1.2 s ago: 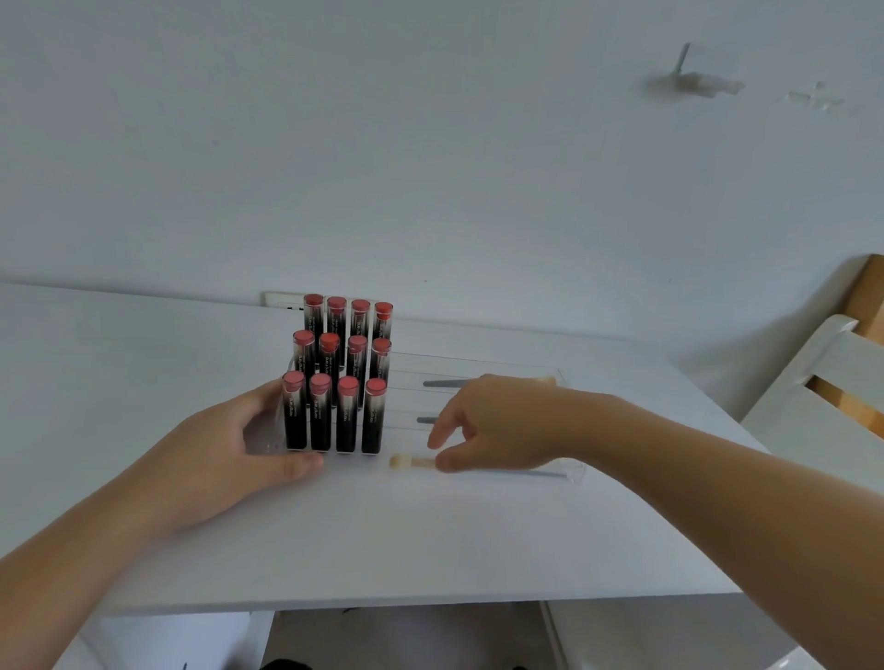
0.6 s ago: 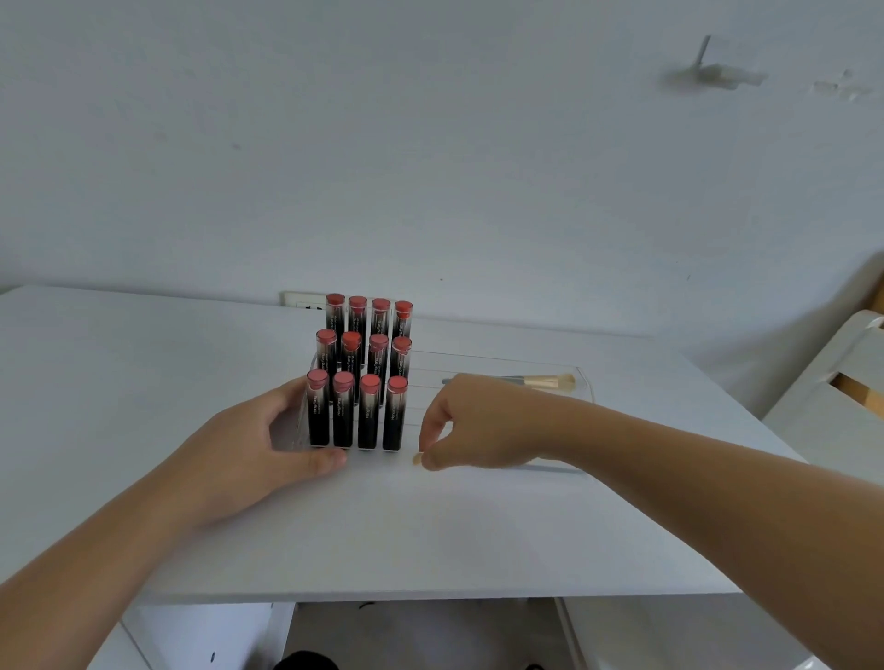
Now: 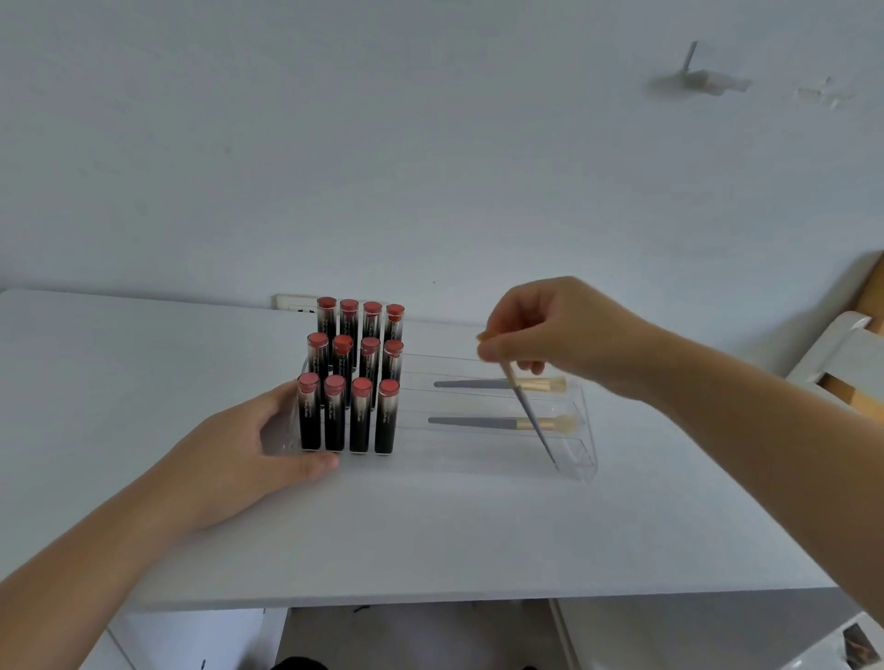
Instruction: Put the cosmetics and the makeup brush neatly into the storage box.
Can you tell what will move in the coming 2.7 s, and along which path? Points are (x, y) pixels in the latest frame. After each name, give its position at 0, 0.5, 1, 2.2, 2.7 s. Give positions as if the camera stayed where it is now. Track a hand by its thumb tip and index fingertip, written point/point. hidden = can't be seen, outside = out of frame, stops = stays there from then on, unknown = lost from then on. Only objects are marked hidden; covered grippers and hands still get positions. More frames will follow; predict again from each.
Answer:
slim makeup brush with gray handle: (522, 399) (577, 388) (499, 437) (496, 467) (496, 467)
left hand: (332, 464)/(323, 366) (331, 462)/(323, 372) (329, 465)/(326, 376) (328, 467)/(331, 381) (324, 466)/(320, 388)
right hand: (479, 357)/(491, 349) (578, 334)/(568, 316) (569, 420)/(573, 411) (586, 418)/(576, 410) (599, 435)/(575, 430)

